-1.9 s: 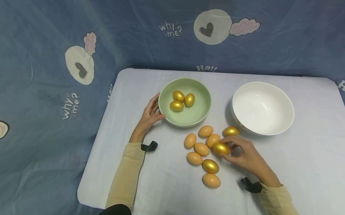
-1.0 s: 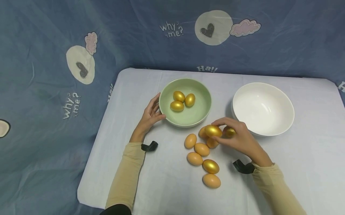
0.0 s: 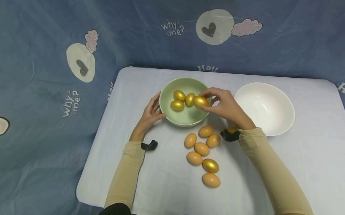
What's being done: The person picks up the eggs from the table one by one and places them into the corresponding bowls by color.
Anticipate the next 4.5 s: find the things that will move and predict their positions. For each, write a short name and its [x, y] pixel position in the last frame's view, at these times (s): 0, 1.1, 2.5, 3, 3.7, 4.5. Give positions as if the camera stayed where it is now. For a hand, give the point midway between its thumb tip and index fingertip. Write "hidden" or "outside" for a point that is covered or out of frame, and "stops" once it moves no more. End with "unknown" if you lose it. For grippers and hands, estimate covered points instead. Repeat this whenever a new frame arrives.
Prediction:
golden egg: [201, 102] [186, 87] [184, 93] stops
right hand: [194, 103] [178, 88] [177, 93] [178, 93] [185, 102] [202, 144]

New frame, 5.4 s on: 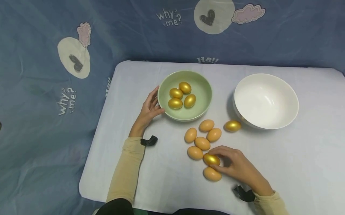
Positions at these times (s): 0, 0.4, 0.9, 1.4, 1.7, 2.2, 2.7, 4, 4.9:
golden egg: [212, 159] [212, 159] [212, 159] [213, 155] [213, 152] [209, 139] [202, 120] [181, 83] [176, 85]
right hand: [205, 161] [204, 160] [205, 160] [206, 156] [206, 152] [203, 140] [195, 122] [174, 84] [168, 85]

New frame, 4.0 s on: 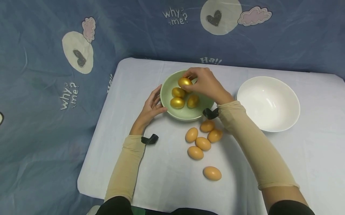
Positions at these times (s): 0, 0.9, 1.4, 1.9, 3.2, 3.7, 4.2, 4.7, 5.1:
golden egg: [185, 83] [178, 85] [180, 87] stops
golden egg: [235, 127] [235, 127] [235, 127] [235, 127] [235, 127] [233, 129] [236, 145] [234, 144] [230, 137]
right hand: [177, 83] [172, 84] [173, 87] [176, 86] [214, 117] [220, 132] [225, 143] [223, 143] [218, 137]

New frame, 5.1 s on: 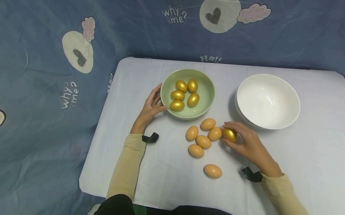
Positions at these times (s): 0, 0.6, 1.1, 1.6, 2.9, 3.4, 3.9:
golden egg: [230, 135] [218, 116] [208, 100] [194, 88] [186, 93] stops
right hand: [218, 135] [206, 117] [196, 101] [183, 91] [177, 95] stops

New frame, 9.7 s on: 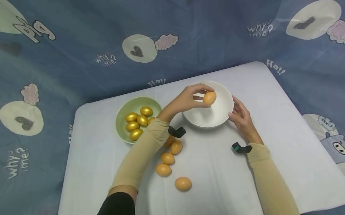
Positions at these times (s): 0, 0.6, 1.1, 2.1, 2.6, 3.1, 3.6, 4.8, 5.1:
brown egg: [210, 98] [221, 99] [220, 101] [208, 104] stops
left hand: [207, 99] [218, 99] [216, 102] [210, 101] [201, 107] [192, 145] [186, 174] [187, 189] [188, 183]

